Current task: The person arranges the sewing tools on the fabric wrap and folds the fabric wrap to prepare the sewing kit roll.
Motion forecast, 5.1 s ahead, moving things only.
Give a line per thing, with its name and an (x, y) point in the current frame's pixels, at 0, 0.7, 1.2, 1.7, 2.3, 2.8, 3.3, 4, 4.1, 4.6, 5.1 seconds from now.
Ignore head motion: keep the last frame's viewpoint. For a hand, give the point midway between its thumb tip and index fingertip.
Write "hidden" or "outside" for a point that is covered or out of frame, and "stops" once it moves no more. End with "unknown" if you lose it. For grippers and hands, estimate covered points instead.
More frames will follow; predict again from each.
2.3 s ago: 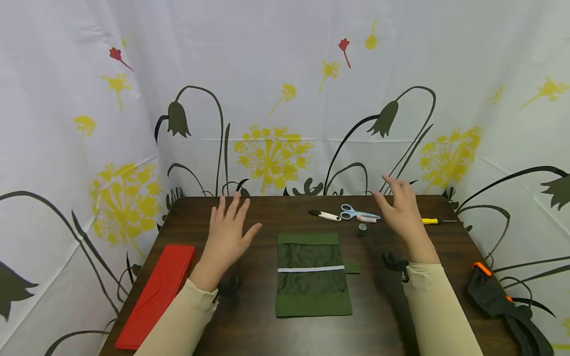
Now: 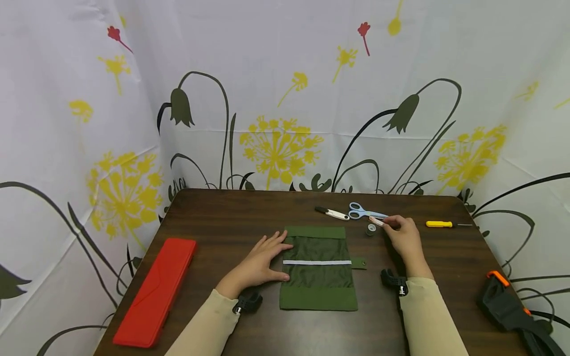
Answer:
small pink and white case: (379, 222) (381, 224) (397, 216) (405, 209) (366, 206) (315, 225) (301, 242) (298, 247) (298, 246) (295, 249) (294, 252)
right hand: (372, 222) (374, 224) (381, 218) (392, 206) (358, 202) (307, 219) (289, 236) (287, 239) stops

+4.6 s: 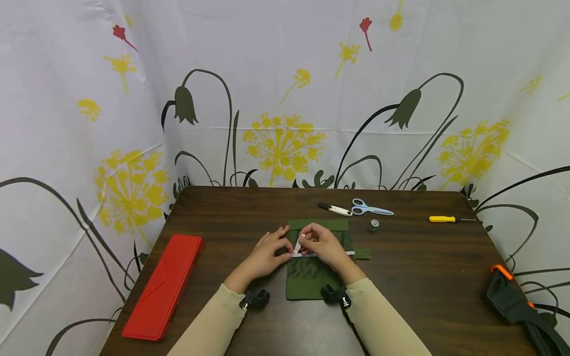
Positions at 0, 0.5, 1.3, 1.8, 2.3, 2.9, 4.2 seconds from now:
right hand: (287, 237) (287, 238) (284, 243) (284, 245) (283, 243) (285, 240) (393, 209)

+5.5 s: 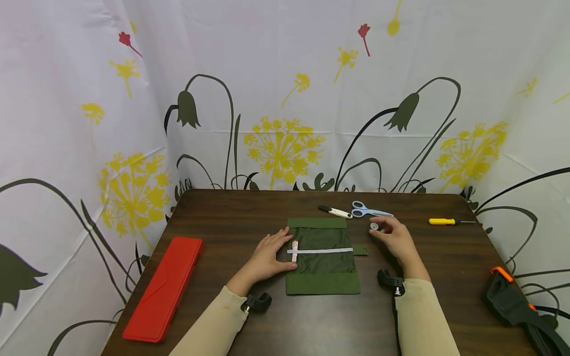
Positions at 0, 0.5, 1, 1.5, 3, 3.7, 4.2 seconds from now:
green thread spool: (374, 228) (375, 224) (358, 213) (314, 230) (311, 242) (309, 245) (308, 247)
right hand: (357, 225) (364, 215) (350, 213) (307, 227) (302, 237) (300, 242) (298, 243)

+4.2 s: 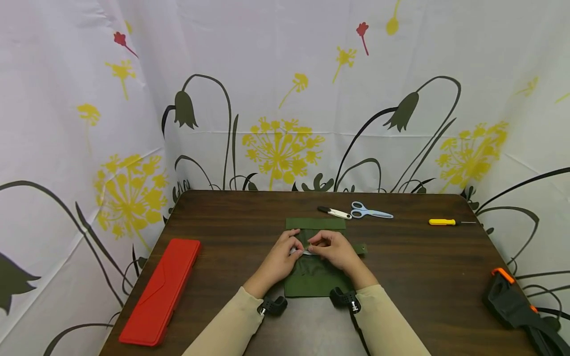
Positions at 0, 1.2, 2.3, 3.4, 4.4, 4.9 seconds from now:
right hand: (297, 245) (294, 249) (294, 251) (336, 212) (327, 213) (325, 211)

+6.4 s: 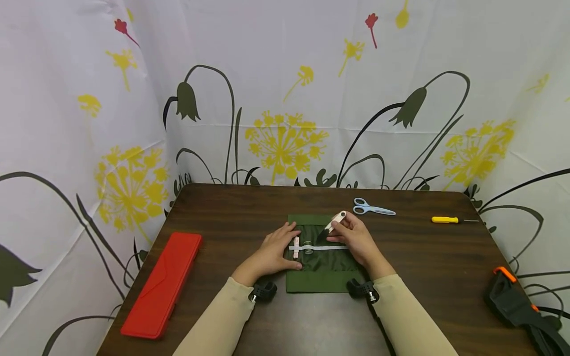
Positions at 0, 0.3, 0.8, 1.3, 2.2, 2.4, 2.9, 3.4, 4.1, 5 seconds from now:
white and black thread snips: (332, 224) (332, 227) (331, 228) (327, 229) (321, 240) (321, 243) (321, 247) stops
right hand: (319, 221) (317, 222) (320, 220) (318, 219) (311, 226) (311, 229) (309, 231) (308, 232) (325, 219) (354, 205)

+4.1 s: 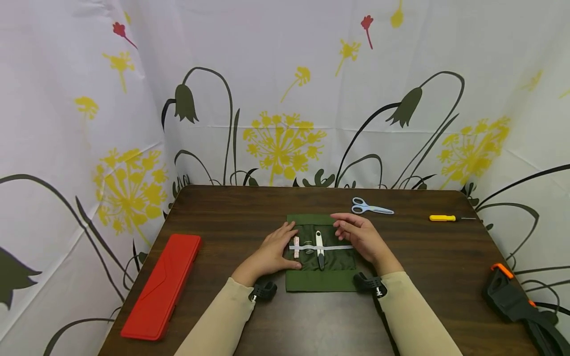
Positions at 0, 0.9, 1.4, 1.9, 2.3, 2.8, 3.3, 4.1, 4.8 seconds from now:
light blue scissors: (369, 208) (368, 209) (368, 208) (368, 210) (370, 211) (354, 214) (344, 219) (342, 219) (339, 219)
right hand: (324, 219) (353, 205) (354, 207) (355, 211) (357, 210) (341, 210) (331, 215) stops

